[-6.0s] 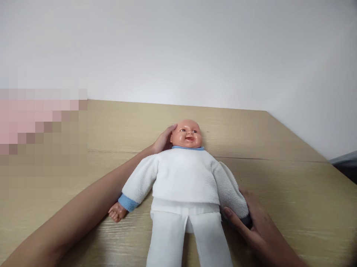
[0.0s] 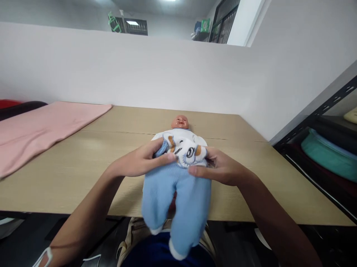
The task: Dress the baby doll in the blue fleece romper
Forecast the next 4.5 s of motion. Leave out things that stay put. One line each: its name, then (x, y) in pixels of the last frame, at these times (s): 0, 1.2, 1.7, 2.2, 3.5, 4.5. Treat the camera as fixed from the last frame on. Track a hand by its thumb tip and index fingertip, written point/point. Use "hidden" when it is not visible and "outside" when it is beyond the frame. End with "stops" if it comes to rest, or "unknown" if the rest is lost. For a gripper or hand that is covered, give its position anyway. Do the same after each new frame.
blue fleece romper: (178, 182) (184, 185) (181, 186) (182, 196) (180, 194) (181, 182)
left hand: (178, 158)/(173, 155) (167, 167)/(171, 169) (160, 177)/(164, 172) (175, 193)/(174, 182) (167, 192)/(169, 178) (161, 183)/(166, 170)

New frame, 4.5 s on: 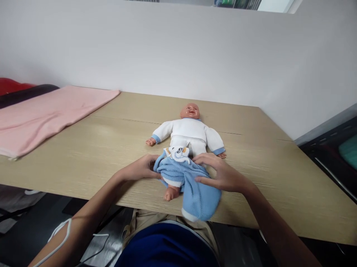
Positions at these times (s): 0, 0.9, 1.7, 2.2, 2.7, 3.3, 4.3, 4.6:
blue fleece romper: (189, 179) (198, 174) (197, 169) (195, 167) (195, 164) (195, 168) (207, 192) (210, 193)
left hand: (167, 177)/(172, 164) (201, 156)/(199, 156) (198, 154)/(204, 157) unknown
right hand: (195, 181)/(192, 166) (212, 168)/(207, 169) (215, 155)/(205, 160) (215, 167)/(205, 163) (216, 168)/(203, 173) (201, 183)/(200, 175) (207, 195)/(211, 192) (216, 199)/(216, 191)

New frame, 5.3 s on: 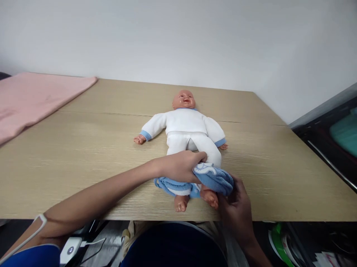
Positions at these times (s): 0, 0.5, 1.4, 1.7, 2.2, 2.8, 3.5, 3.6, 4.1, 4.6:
blue fleece romper: (205, 181) (200, 174) (193, 166) (194, 165) (190, 153) (189, 147) (192, 149) (191, 149) (190, 145) (192, 150)
left hand: (202, 183)/(202, 168) (201, 179)/(199, 164) (175, 160)/(169, 157) (177, 159)/(173, 155) (176, 140)/(173, 139) (176, 128)/(171, 134) (172, 131)/(170, 133) (173, 129)/(170, 134) (176, 116)/(172, 121) (171, 130)/(171, 132)
right hand: (212, 185)/(220, 172) (214, 178)/(210, 163) (204, 145)/(204, 144) (207, 143)/(208, 146) (202, 130)/(205, 133) (201, 128)/(204, 133) (211, 125)/(203, 131) (211, 126)/(208, 132) (203, 122)/(207, 123) (207, 129)/(205, 132)

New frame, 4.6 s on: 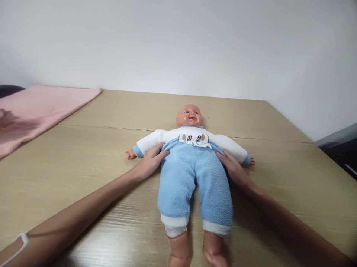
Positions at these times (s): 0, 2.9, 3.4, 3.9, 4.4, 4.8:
blue fleece romper: (195, 174) (194, 167) (194, 166) (193, 168) stops
right hand: (214, 150)/(211, 151) (218, 143)/(221, 157) (216, 145)/(211, 151) unknown

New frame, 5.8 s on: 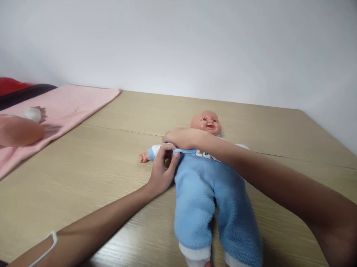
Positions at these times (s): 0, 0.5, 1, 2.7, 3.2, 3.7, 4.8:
left hand: (178, 152)/(177, 152) (180, 163)/(180, 162) (171, 164)/(170, 161) (185, 136)/(181, 136) unknown
right hand: (171, 147)/(171, 150) (183, 138)/(173, 133) (192, 143)/(176, 140) (195, 134)/(198, 134) (198, 133)/(201, 134) (197, 137)/(203, 138) (261, 184)/(262, 164)

